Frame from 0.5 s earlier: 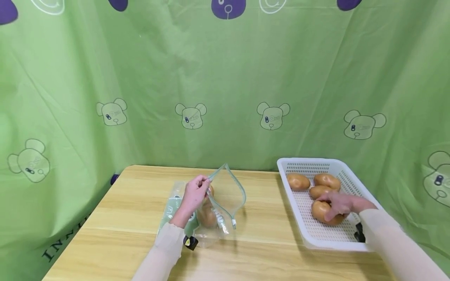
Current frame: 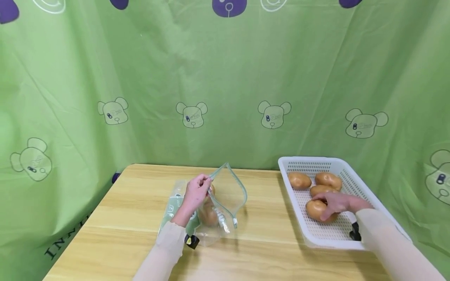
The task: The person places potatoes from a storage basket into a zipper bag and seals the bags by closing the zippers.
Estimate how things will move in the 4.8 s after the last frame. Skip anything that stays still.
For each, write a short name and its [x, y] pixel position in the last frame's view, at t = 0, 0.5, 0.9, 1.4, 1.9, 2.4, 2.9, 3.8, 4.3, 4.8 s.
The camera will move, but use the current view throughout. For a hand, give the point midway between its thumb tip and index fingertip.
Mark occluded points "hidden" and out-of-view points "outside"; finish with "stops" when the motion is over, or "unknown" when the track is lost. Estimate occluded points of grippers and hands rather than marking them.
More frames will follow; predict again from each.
large brown potato: [321, 211] [316, 207] [312, 198] [306, 190] [295, 185] [277, 185] [260, 189] [237, 196] [233, 198] [231, 198]
right hand: [327, 209] [322, 205] [319, 196] [313, 187] [301, 182] [285, 182] [269, 185] [247, 193] [241, 195] [240, 194]

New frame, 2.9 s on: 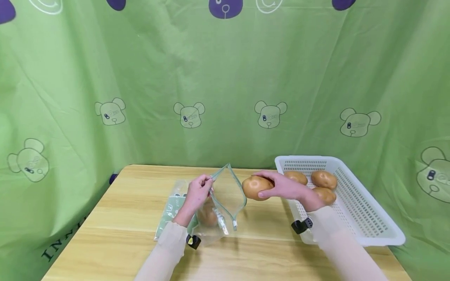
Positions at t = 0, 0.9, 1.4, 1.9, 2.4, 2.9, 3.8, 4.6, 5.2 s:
large brown potato: [257, 187] [235, 194] [230, 197] [229, 197] [226, 198] [224, 197] [219, 197] [220, 202] [220, 202]
right hand: [266, 183] [245, 191] [239, 193] [238, 193] [235, 196] [234, 194] [236, 193] [240, 191] [266, 175]

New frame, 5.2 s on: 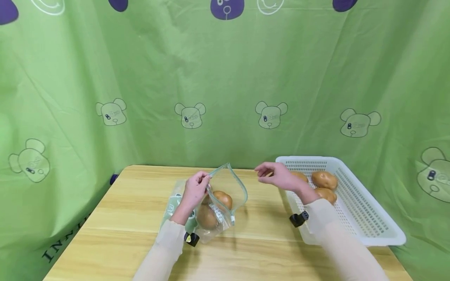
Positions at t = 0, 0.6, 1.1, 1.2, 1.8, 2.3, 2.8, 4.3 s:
oval brown potato: [325, 196] [325, 196] [325, 196] [325, 196] [322, 197] [322, 198] [319, 200] [310, 200]
right hand: [267, 175] [305, 170] [320, 182] [320, 183] [319, 191] [323, 194] [322, 195] [315, 199]

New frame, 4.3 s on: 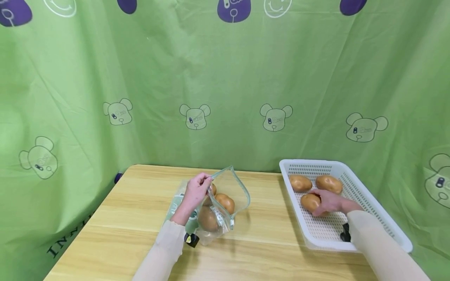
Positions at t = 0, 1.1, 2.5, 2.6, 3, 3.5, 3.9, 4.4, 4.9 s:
oval brown potato: [314, 204] [304, 183] [259, 189] [255, 191] [241, 195] [231, 198] [228, 199] stops
right hand: [319, 203] [311, 183] [267, 189] [264, 190] [251, 195] [240, 196] [235, 197] stops

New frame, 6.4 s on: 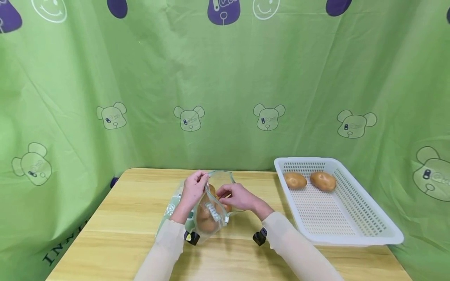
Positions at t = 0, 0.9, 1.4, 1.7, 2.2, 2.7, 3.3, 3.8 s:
right hand: [229, 197] [260, 178] [282, 171] [291, 169] [299, 171] [302, 174] stops

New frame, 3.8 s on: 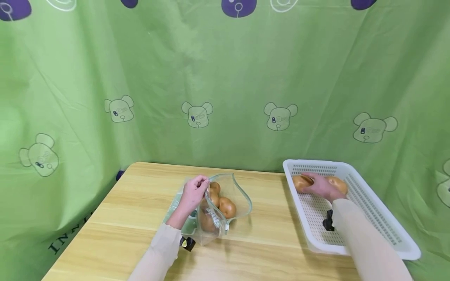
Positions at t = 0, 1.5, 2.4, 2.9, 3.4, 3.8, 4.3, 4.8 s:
brown potato: [303, 183] [306, 191] [309, 195] [309, 197] [310, 196] [310, 188] [304, 186] [287, 190]
right hand: [310, 181] [316, 189] [319, 193] [315, 195] [316, 194] [317, 186] [311, 184] [295, 190]

